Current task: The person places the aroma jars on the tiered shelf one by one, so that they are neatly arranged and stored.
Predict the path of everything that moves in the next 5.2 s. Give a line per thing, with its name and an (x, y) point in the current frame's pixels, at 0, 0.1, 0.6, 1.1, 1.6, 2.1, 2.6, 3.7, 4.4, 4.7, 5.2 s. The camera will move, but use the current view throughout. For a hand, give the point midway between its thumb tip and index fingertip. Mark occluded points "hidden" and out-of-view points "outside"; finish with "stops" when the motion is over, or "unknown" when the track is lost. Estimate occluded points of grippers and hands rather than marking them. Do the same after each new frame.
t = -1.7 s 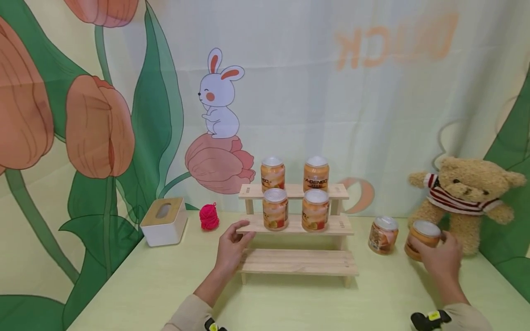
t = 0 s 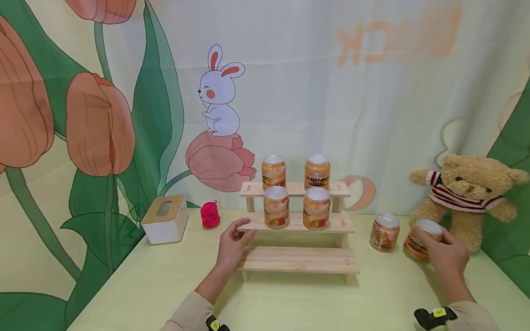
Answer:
orange aroma jar with white lid: (422, 239) (422, 238) (417, 226) (407, 223) (372, 227) (341, 239) (311, 247) (282, 250) (279, 246) stops
right hand: (414, 221) (413, 220) (409, 210) (399, 206) (365, 208) (334, 220) (305, 229) (276, 235) (277, 229) (276, 229) (282, 227)

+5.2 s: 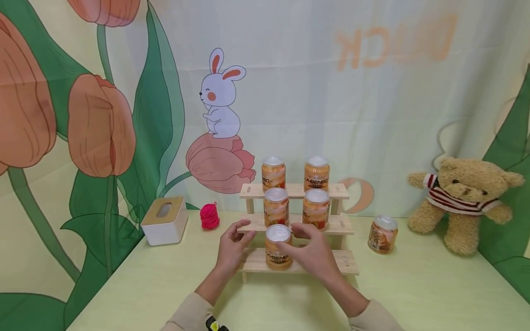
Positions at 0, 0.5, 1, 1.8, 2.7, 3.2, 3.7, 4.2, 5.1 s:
orange aroma jar with white lid: (383, 235) (383, 235) (383, 235) (383, 235) (383, 235) (385, 236) (381, 237) (373, 239) (348, 247)
right hand: (282, 228) (310, 221) (337, 211) (372, 216) (375, 218) (375, 219) (372, 218) (365, 219) (339, 227)

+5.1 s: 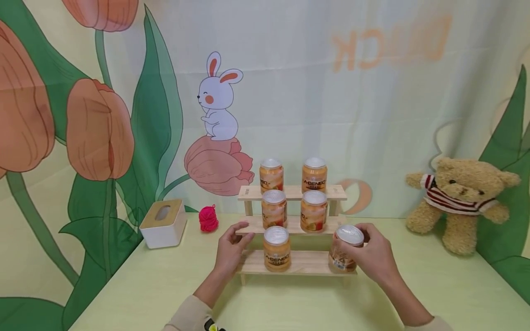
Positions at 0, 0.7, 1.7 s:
orange aroma jar with white lid: (345, 248) (321, 249) (319, 249)
right hand: (337, 228) (313, 232) (333, 222)

